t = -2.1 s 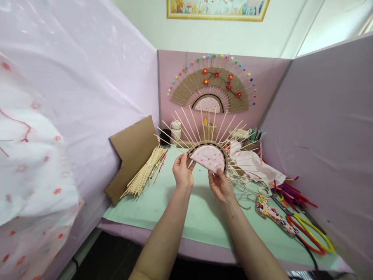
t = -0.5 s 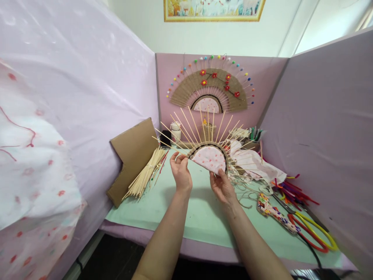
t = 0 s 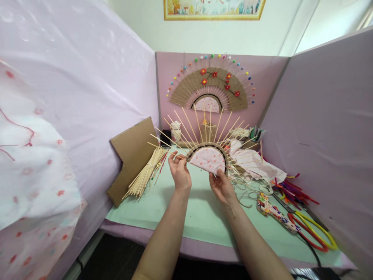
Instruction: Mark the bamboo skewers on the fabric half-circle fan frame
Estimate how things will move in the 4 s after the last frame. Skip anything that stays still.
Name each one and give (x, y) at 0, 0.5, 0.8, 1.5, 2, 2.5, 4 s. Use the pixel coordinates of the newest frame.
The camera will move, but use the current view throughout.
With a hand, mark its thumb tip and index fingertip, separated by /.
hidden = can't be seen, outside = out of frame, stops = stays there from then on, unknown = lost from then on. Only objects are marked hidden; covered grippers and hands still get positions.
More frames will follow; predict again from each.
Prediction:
half-circle fan frame with bamboo skewers: (208, 156) (208, 156) (208, 156) (215, 152) (211, 148) (202, 154) (213, 152)
left hand: (186, 159)/(177, 153) (184, 158)/(182, 155) (185, 157)/(184, 158) (188, 156)/(188, 161) (200, 162)/(200, 161) (195, 160)/(196, 156) (190, 160)/(188, 162)
right hand: (217, 169)/(220, 166) (217, 168)/(220, 166) (216, 169)/(219, 167) (223, 166)/(225, 165) (222, 157)/(224, 154) (215, 165)/(215, 160) (226, 161)/(227, 162)

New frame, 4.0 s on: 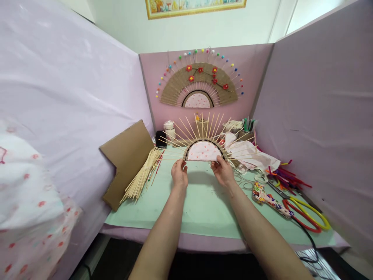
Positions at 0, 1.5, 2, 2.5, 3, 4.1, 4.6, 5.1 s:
half-circle fan frame with bamboo skewers: (204, 149) (201, 150) (197, 153) (197, 155) (198, 157) (199, 153) (198, 151) (201, 148)
left hand: (182, 159)/(181, 161) (176, 157)/(182, 157) (176, 156)/(186, 153) (185, 158)/(191, 157) (192, 160)/(196, 160) (193, 158)/(198, 159) (186, 157)/(189, 155) (178, 157)/(182, 157)
right hand: (216, 155)/(218, 156) (212, 157)/(213, 158) (208, 159)/(210, 160) (209, 158)/(206, 160) (209, 159)/(207, 163) (210, 157)/(207, 159) (212, 157)/(213, 159) (215, 156)/(216, 159)

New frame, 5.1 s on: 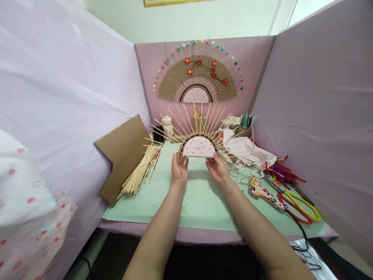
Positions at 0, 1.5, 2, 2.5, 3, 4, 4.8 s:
left hand: (175, 153)/(180, 152) (176, 155)/(167, 154) (177, 156)/(170, 155) (177, 156)/(170, 157) (177, 155)/(172, 156) (174, 155)/(171, 158) (180, 154)/(179, 154)

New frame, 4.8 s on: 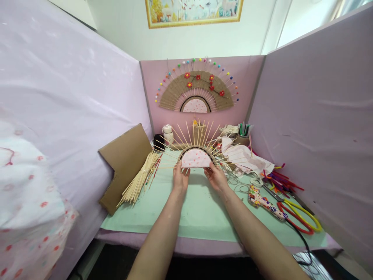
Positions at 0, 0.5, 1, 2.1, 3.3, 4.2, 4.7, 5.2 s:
half-circle fan frame with bamboo skewers: (196, 155) (195, 155) (204, 136) (212, 86) (192, 156) (193, 155) (187, 156) (190, 159)
left hand: (181, 161)/(180, 162) (187, 164)/(187, 162) (192, 165)/(192, 162) (192, 168)/(190, 166) (187, 163)/(188, 160) (187, 162)/(190, 158) (185, 162)/(182, 160) (187, 165)/(185, 162)
right hand: (209, 161)/(210, 163) (207, 162)/(207, 163) (214, 141)/(215, 143) (220, 88)/(220, 91) (207, 163)/(210, 164) (204, 172)/(202, 167) (210, 174)/(208, 170) (233, 146)/(232, 145)

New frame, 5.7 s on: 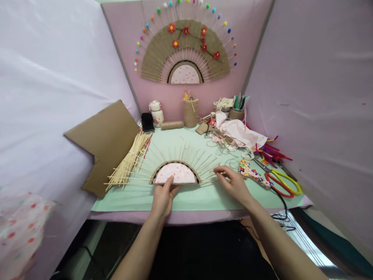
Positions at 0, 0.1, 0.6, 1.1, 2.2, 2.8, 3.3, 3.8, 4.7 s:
half-circle fan frame with bamboo skewers: (175, 170) (171, 172) (159, 177) (171, 175) (187, 163) (189, 161) stops
pale pink fabric scrap: (241, 133) (241, 133) (241, 133) (241, 133) (241, 133) (241, 133) (241, 133) (233, 129) (218, 129)
loose tangle of jute twine: (226, 157) (226, 157) (223, 162) hidden (217, 142) stops
left hand: (173, 177)/(172, 173) (169, 179)/(167, 176) (157, 182)/(153, 177) (169, 180)/(166, 175) (189, 182)/(190, 180) (195, 163)/(185, 151) (194, 162)/(185, 151) unknown
right hand: (217, 175)/(213, 174) (223, 174)/(219, 174) (224, 165)/(219, 163) unknown

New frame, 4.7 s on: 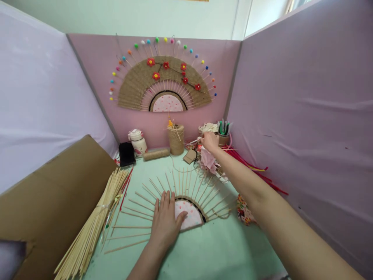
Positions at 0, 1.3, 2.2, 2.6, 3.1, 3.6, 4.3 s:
half-circle fan frame with bamboo skewers: (183, 211) (183, 211) (183, 211) (183, 211) (165, 212) (160, 203) (160, 206)
small red marker: hidden hidden (193, 142) (186, 163) (193, 148) (197, 137) (196, 145)
left hand: (182, 210)/(174, 194) (184, 224)/(179, 199) (183, 215)/(181, 200) (173, 248)/(171, 240) (156, 231)/(156, 223) (147, 224)/(146, 209) (148, 230)/(145, 212)
right hand: (200, 139)/(202, 138) (187, 143)/(187, 141) (193, 142)/(192, 144) (181, 165)/(183, 163) (195, 146)/(192, 147) (199, 139)/(196, 132) (197, 146)/(193, 140)

